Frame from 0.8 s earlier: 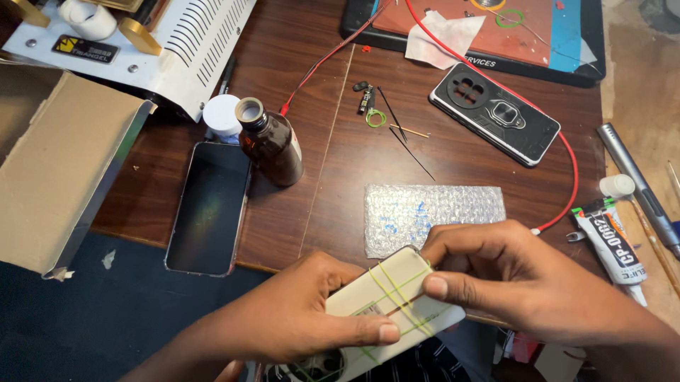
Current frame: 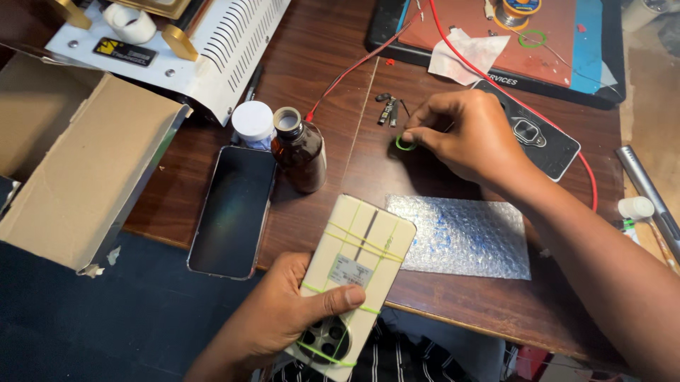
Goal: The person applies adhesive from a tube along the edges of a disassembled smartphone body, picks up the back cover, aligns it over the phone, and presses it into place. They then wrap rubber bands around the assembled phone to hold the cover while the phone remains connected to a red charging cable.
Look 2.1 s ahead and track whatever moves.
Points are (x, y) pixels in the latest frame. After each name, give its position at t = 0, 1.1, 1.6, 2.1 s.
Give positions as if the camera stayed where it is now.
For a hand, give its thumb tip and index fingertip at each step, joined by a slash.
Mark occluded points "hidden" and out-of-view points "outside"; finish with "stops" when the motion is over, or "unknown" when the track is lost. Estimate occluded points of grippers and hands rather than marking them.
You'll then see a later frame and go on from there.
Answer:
cream smartphone wrapped in rubber bands: (345, 284) (363, 284) (367, 289) (421, 275)
green rubber band: (405, 142) (493, 190) (517, 218) hidden
thin green rubber band: (405, 143) hidden (464, 173) (464, 173)
left hand: (360, 293)/(371, 291) (373, 297)/(380, 294) (376, 300)/(382, 300) (432, 288)/(441, 278)
right hand: (414, 135)/(415, 129) (509, 207)/(466, 164) (511, 209)/(470, 155) (473, 270)/(473, 254)

